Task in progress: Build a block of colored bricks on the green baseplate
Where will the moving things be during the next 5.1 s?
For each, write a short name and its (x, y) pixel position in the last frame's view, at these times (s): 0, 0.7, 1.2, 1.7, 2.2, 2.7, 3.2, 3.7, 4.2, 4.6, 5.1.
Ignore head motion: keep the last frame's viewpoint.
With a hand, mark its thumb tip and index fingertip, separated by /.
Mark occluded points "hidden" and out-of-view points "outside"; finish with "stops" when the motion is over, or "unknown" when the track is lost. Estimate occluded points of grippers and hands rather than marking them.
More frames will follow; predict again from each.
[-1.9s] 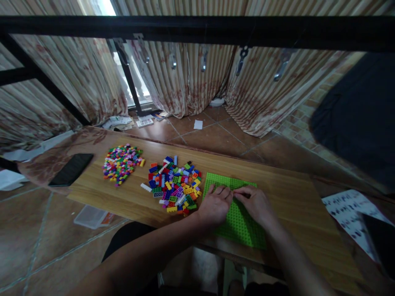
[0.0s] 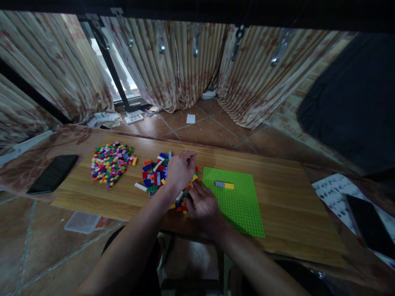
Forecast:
dark green brick: hidden (232, 185) (219, 192) stops
left hand: (192, 158)/(198, 156) (206, 169)/(212, 167) (212, 179)/(218, 181) (210, 187)/(218, 184) (212, 187)/(218, 174) (213, 185)/(218, 175) (215, 187)/(217, 176) (214, 187)/(216, 178) (213, 187)/(216, 180) (214, 187)/(216, 180) (219, 191)/(216, 181)
right hand: (187, 198)/(185, 193) (233, 188)/(234, 183) (220, 199)/(222, 199) (219, 200)/(220, 195) (220, 198)/(220, 194) (221, 194)/(219, 190) (221, 194)/(218, 190) (219, 194)/(217, 190) (219, 194)/(217, 190) (226, 188)/(222, 187) (231, 186)/(226, 187)

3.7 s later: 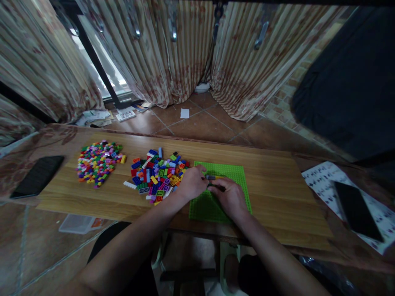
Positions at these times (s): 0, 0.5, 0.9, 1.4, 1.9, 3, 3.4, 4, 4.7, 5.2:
long white brick: (146, 163) (146, 163) (146, 163) (146, 163) (146, 163) hidden hidden (210, 179) (216, 183) (215, 182)
left hand: (205, 181)/(207, 173) (204, 182)/(207, 174) (205, 181)/(207, 175) (209, 185)/(207, 175) (209, 188)/(204, 178) (150, 162)/(150, 160) (145, 164)/(145, 164) (212, 180)/(212, 180) (207, 173)/(208, 172) (211, 178)/(209, 175)
right hand: (209, 188)/(208, 184) (209, 188)/(207, 184) (216, 182)/(212, 181) (221, 180)/(216, 181) (232, 172)/(227, 174) (221, 172)/(219, 172) (220, 172)/(218, 172) (218, 184)/(213, 178) (223, 183)/(221, 186) (222, 181)/(221, 183)

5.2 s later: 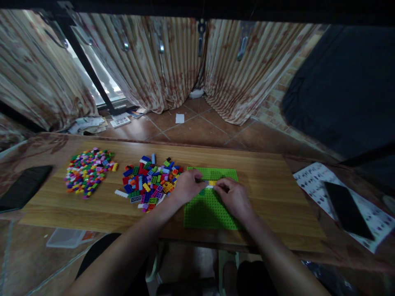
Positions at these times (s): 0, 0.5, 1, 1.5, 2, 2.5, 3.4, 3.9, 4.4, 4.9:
left hand: (205, 184)/(203, 180) (205, 184)/(203, 179) (205, 184)/(203, 179) (199, 177)/(204, 177) (206, 184)/(207, 183) (201, 181)/(206, 182) (184, 163)/(190, 165) (169, 155)/(175, 157) (164, 151)/(170, 154) (160, 152)/(166, 154)
right hand: (216, 187)/(215, 188) (214, 186)/(215, 185) (214, 186)/(214, 186) (225, 178)/(221, 176) (214, 186)/(211, 183) (213, 186)/(211, 183) (202, 190)/(199, 189) (202, 190)/(198, 189) (178, 204)/(173, 203) (166, 213)/(165, 209)

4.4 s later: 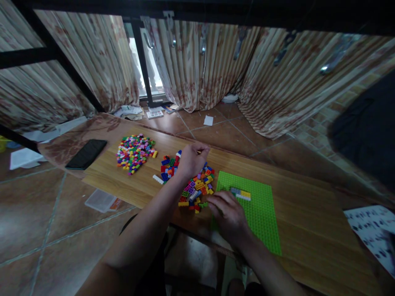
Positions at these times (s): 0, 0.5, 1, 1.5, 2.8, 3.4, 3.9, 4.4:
yellow brick: (183, 204) (183, 204) (183, 204) (186, 209) (234, 204) stops
left hand: (207, 150)/(211, 153) (203, 149)/(207, 153) (203, 149)/(208, 152) (206, 151)/(210, 154) (226, 180)/(229, 184) (226, 183)/(228, 186) (224, 192)/(228, 187) (224, 194)/(228, 189)
right hand: (211, 203)/(205, 200) (196, 208)/(195, 204) (191, 206)/(187, 200) (192, 212)/(186, 210) (241, 205)/(238, 205) (239, 209)/(237, 207) stops

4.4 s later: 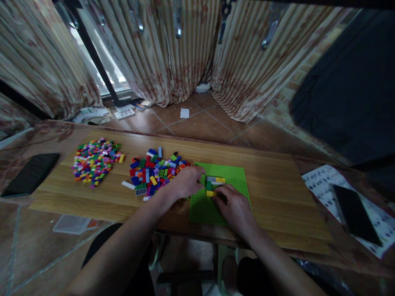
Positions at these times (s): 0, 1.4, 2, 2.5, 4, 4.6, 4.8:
left hand: (200, 186)/(204, 180) (206, 196)/(206, 182) (208, 191)/(207, 180) (207, 191)/(207, 178) (206, 190)/(208, 178) (205, 190)/(208, 182) (204, 186)/(210, 179)
right hand: (216, 197)/(213, 195) (216, 197)/(213, 194) (215, 197)/(213, 195) (215, 196)/(213, 195) (215, 192)/(218, 195) (215, 192)/(218, 196) (218, 188)/(220, 194)

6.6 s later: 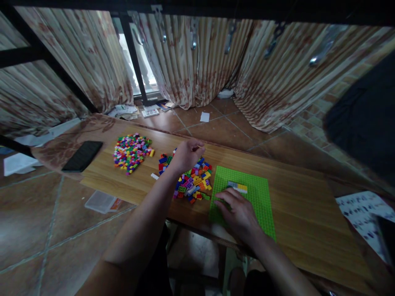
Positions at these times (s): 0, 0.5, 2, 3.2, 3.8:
left hand: (204, 149)/(205, 148) (198, 152)/(205, 148) (200, 151)/(205, 150) (199, 154)/(204, 151) (200, 167)/(206, 165)
right hand: (217, 201)/(214, 200) (201, 198)/(197, 198) (199, 196)/(198, 191) (201, 197)/(198, 196) (229, 188)/(224, 186)

